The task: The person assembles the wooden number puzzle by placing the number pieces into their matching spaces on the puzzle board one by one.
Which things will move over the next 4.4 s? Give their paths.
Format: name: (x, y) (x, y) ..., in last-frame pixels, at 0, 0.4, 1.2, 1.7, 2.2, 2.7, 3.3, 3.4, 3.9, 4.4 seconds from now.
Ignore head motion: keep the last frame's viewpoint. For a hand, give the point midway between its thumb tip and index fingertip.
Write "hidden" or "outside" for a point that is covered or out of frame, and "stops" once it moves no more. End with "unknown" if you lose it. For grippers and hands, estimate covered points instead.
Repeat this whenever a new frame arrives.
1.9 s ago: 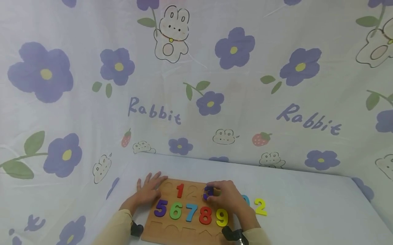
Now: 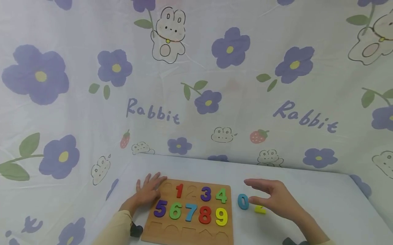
yellow number 2 piece: (260, 209) (260, 209) (260, 209) (260, 209) (260, 206) (260, 205) (249, 196) (244, 193) (218, 184) (198, 183)
right hand: (244, 184) (261, 192) (261, 195) (258, 197) (257, 198) (257, 197) (247, 187) (243, 185) (220, 178) (202, 176)

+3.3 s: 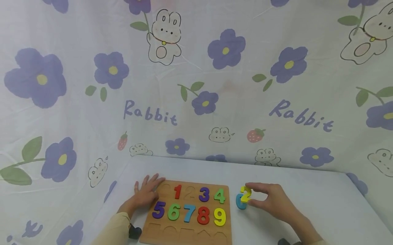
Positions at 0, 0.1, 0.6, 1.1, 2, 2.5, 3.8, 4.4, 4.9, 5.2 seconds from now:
yellow number 2 piece: (246, 195) (241, 192) (216, 184) (196, 183) (190, 192) stops
right hand: (245, 187) (240, 185) (217, 177) (200, 177) (193, 185) (192, 185) (234, 187) (242, 189) (241, 192) (240, 192)

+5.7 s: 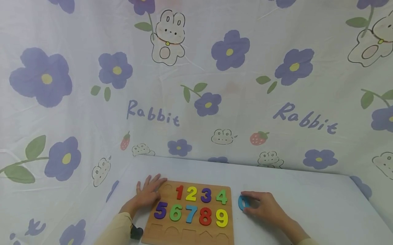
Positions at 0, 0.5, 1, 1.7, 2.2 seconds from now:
blue number 0 piece: (244, 203) (237, 193) (206, 183) (172, 187) (167, 189)
right hand: (241, 194) (234, 185) (207, 176) (176, 179) (170, 182)

